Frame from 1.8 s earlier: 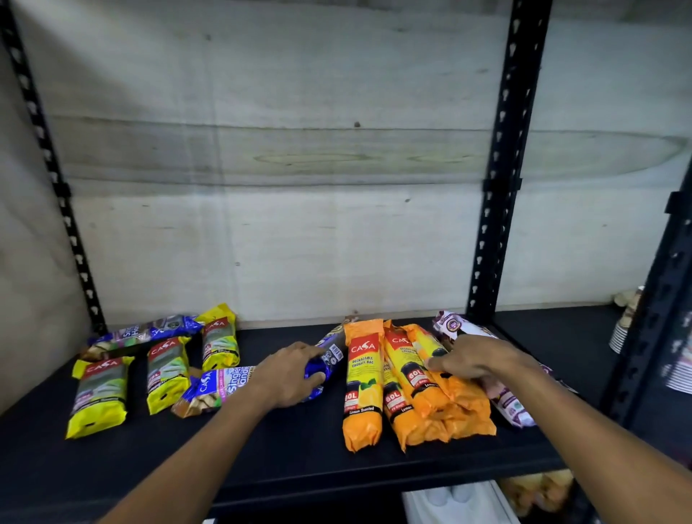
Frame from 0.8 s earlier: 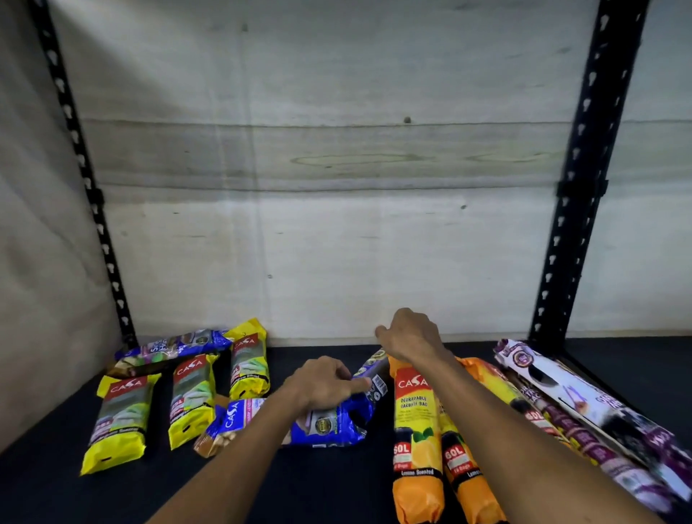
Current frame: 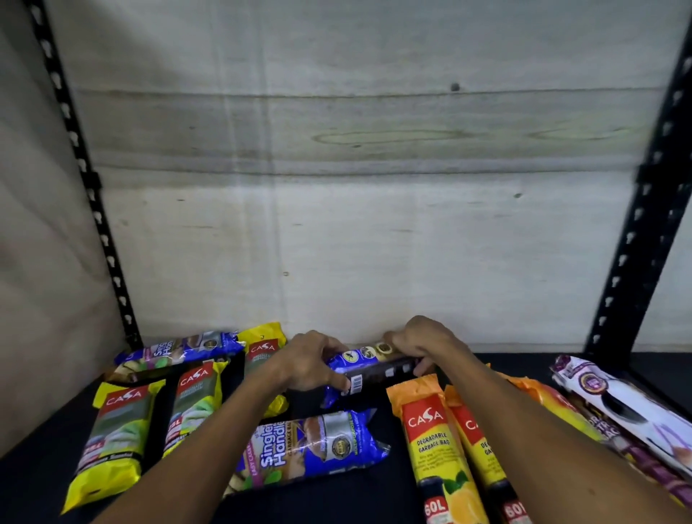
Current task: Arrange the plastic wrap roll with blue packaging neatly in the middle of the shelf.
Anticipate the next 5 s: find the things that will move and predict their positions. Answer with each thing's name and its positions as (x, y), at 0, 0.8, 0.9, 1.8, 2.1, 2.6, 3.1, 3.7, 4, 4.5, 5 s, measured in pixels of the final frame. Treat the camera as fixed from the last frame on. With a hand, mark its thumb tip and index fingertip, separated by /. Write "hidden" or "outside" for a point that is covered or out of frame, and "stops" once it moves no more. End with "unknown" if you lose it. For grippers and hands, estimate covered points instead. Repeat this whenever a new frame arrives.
blue plastic roll pack: (301, 448) (301, 448) (301, 448) (303, 471) (335, 499) (377, 471) (388, 478) stops
blue plastic roll pack: (370, 366) (361, 374) (360, 375) (359, 376) (359, 376) (359, 376) (359, 376) (363, 373) (355, 354) (324, 356) (306, 438)
left hand: (351, 384)/(348, 351) (330, 381)/(325, 364) (330, 383)/(326, 367) (256, 471)/(255, 421) (313, 477)/(309, 443) (359, 454)/(352, 432) (329, 339)/(317, 358) (345, 358)/(329, 358) (339, 336)/(332, 343) (311, 357)/(307, 368) (320, 450)/(305, 457)
right hand: (384, 335)/(405, 350) (381, 374)/(408, 367) (384, 380)/(409, 372) (311, 475)/(348, 460) (324, 517)/(367, 521) (374, 470)/(386, 440) (390, 346)/(416, 362) (376, 354)/(399, 359) (376, 332)/(389, 339) (344, 326)/(359, 317) (305, 406)/(313, 380)

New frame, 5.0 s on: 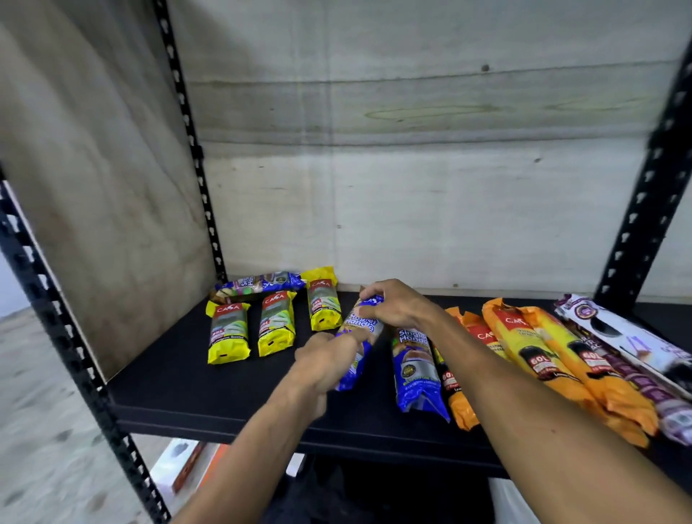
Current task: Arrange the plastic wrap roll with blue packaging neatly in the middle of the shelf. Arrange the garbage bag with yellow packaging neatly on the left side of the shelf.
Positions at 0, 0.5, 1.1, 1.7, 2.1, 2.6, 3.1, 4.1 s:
blue plastic roll pack: (358, 337) (362, 366) stops
blue plastic roll pack: (257, 284) (257, 284) (258, 280) (247, 284) (238, 260) (324, 241) (388, 330) (355, 325)
left hand: (373, 324)/(359, 343) (328, 322)/(321, 345) (246, 255)/(238, 284) (238, 278)/(237, 288) (227, 254)/(224, 259) (313, 215)/(298, 199) (391, 301)/(380, 295) (293, 303)/(269, 296)
right hand: (358, 314)/(362, 301) (345, 313)/(351, 306) (279, 270)/(287, 264) (261, 279)/(276, 279) (251, 252)/(264, 242) (336, 274)/(344, 256) (374, 343)/(396, 336) (310, 286)/(324, 289)

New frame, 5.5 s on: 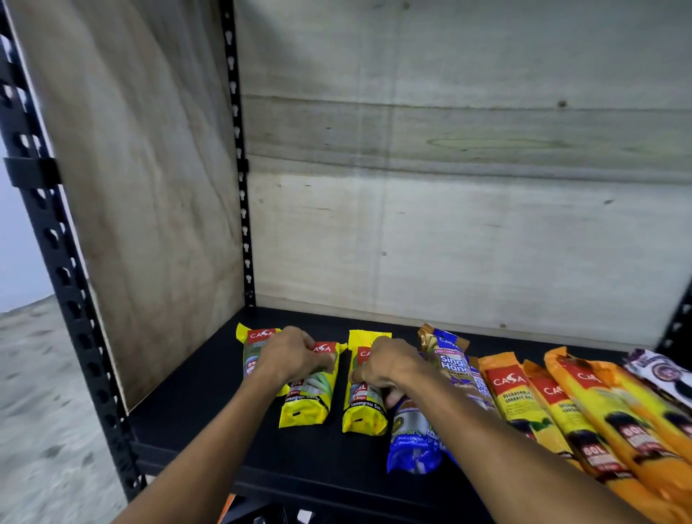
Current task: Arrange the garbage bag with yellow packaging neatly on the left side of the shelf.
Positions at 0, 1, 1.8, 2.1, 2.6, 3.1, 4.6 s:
blue plastic roll pack: (483, 391) (483, 391) (483, 391) (483, 391) (483, 391) (483, 391) (500, 442)
blue plastic roll pack: (414, 427) (414, 427) (414, 427) (414, 427) (414, 427) (414, 427) (404, 415)
blue plastic roll pack: (453, 365) (453, 365) (453, 365) (453, 365) (453, 365) (453, 365) (488, 407)
yellow garbage bag pack: (257, 351) (301, 344) (343, 365) (342, 366) (341, 367) (338, 370) (333, 364)
yellow garbage bag pack: (311, 385) (312, 396) (312, 396) (306, 392) (309, 397) (305, 401) (301, 411)
yellow garbage bag pack: (367, 384) (369, 385) (369, 385) (371, 395) (365, 402) (365, 404) (398, 368)
left hand: (334, 353)/(313, 347) (325, 335)/(300, 327) (347, 331)/(311, 335) (307, 359)/(308, 367) (324, 372)/(320, 360) (329, 352)/(328, 358) (415, 401)/(410, 380)
right hand: (350, 378)/(374, 374) (409, 356)/(434, 331) (402, 315)/(415, 312) (367, 348)/(368, 354) (359, 349)/(357, 357) (344, 350)/(361, 356) (466, 368)/(472, 401)

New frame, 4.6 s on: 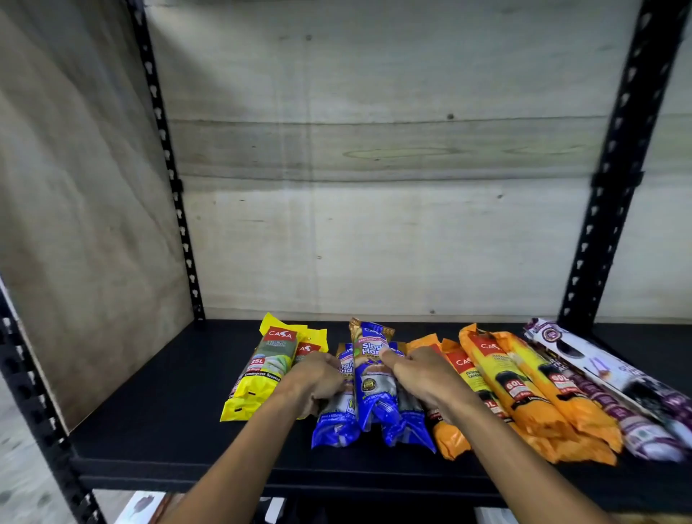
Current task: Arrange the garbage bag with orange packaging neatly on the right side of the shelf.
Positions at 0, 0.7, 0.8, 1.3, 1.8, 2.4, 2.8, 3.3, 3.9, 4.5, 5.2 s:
blue plastic roll pack: (410, 408) (403, 410) (402, 410) (401, 399) (391, 394) (424, 381) stops
blue plastic roll pack: (374, 375) (377, 371) (377, 371) (377, 368) (367, 363) stops
orange garbage bag pack: (443, 416) (443, 416) (443, 416) (443, 416) (443, 416) (443, 416) (458, 396) (464, 388) (483, 388) (511, 394) (511, 394)
orange garbage bag pack: (476, 384) (476, 384) (476, 384) (476, 384) (476, 384) (476, 384) (476, 384) (473, 396) (478, 412) (489, 406) (489, 406)
orange garbage bag pack: (507, 380) (507, 380) (507, 380) (507, 380) (507, 380) (507, 380) (507, 380) (498, 376) (494, 372) (498, 370) (451, 369)
orange garbage bag pack: (557, 380) (557, 380) (557, 380) (557, 380) (557, 380) (557, 380) (539, 378) (526, 372) (532, 378) (535, 376) (502, 378)
orange garbage bag pack: (584, 448) (584, 448) (584, 448) (584, 448) (584, 448) (582, 446) (581, 445) (562, 442) (546, 438) stops
left hand: (342, 384)/(341, 367) (349, 338)/(357, 367) (350, 328)/(355, 365) (365, 342)/(359, 337) (365, 336)/(364, 346) (406, 308)/(390, 302) (457, 390)/(439, 371) (460, 392)/(431, 361) (497, 358)/(469, 361) (502, 369)/(485, 355) (447, 364)/(431, 357)
right hand: (380, 350)/(390, 378) (377, 352)/(390, 366) (377, 352)/(390, 367) (380, 341)/(382, 363) (364, 342)/(369, 369) (450, 328)/(457, 345) (525, 362)/(545, 357) (506, 366)/(531, 358) (520, 360)/(530, 359) (522, 360)/(531, 355) (490, 357)/(504, 353)

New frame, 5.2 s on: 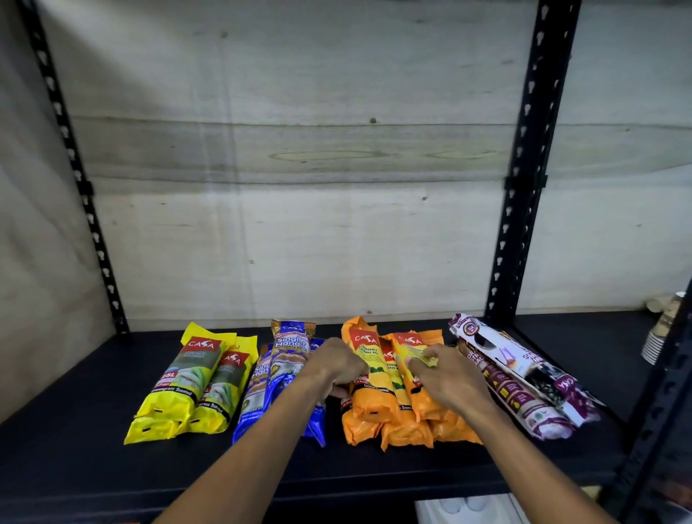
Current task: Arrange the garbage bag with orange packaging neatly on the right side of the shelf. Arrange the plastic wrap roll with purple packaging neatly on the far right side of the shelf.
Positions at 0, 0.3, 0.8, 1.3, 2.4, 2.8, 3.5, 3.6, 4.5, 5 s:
orange garbage bag pack: (355, 411) (355, 411) (362, 402) (358, 401) (366, 362) stops
orange garbage bag pack: (401, 402) (401, 402) (401, 412) (404, 426) (411, 435) stops
orange garbage bag pack: (369, 370) (370, 370) (374, 370) (379, 375) (381, 350) stops
orange garbage bag pack: (416, 374) (421, 375) (419, 374) (421, 376) (464, 364) stops
orange garbage bag pack: (454, 428) (454, 428) (453, 423) (453, 421) (460, 410) stops
purple and white roll: hidden hidden hidden hidden (490, 349) (520, 368) (492, 376) (489, 379) (505, 317) (498, 317)
purple and white roll: (514, 391) (514, 391) (514, 391) (514, 391) (514, 391) (528, 392) (502, 403) (499, 405) (489, 397) (489, 397)
purple and white roll: hidden hidden hidden hidden hidden (589, 398) (558, 412) (554, 417) (556, 411) (556, 411)
left hand: (368, 364)/(356, 358) (372, 362)/(356, 354) (372, 365)/(357, 358) (378, 368)/(359, 357) (409, 332)/(390, 326) (498, 343)/(505, 354) (481, 325)/(509, 362) (486, 324)/(510, 361) (489, 326)/(486, 345) (473, 305)/(437, 296)
right hand: (407, 354)/(424, 349) (426, 352)/(438, 374) (419, 352)/(428, 375) (413, 360)/(433, 368) (481, 323)/(502, 346) (519, 337)/(529, 367) (503, 350)/(510, 374) (502, 352)/(508, 376) (517, 285)/(522, 293) (540, 306)/(545, 313)

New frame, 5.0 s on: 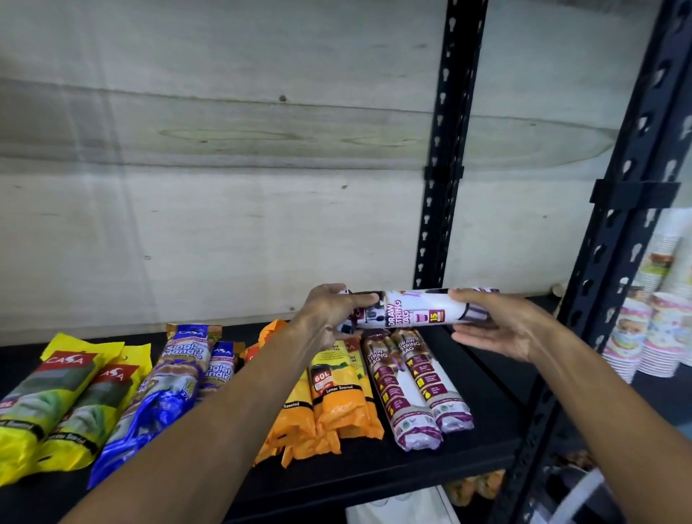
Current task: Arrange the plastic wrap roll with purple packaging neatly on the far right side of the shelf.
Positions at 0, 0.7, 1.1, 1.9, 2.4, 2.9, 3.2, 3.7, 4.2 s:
purple and white roll: (416, 309) (417, 367) (425, 372) (415, 372) (423, 370) (416, 378) (417, 379) (416, 371) (414, 365)
left hand: (382, 299)/(351, 291) (402, 314)/(382, 308) (398, 321)/(383, 330) (382, 325)/(384, 334) (394, 329)/(391, 338) (403, 338)/(388, 342) (399, 344)/(389, 347) (399, 345)/(388, 345) (376, 315)/(368, 324)
right hand: (446, 298)/(453, 303) (418, 365)/(429, 393) (410, 363)/(429, 373) (400, 350)/(408, 362) (409, 351)/(414, 361) (415, 358)/(411, 372) (414, 346)/(415, 367) (408, 342)/(411, 363) (398, 322)/(400, 331)

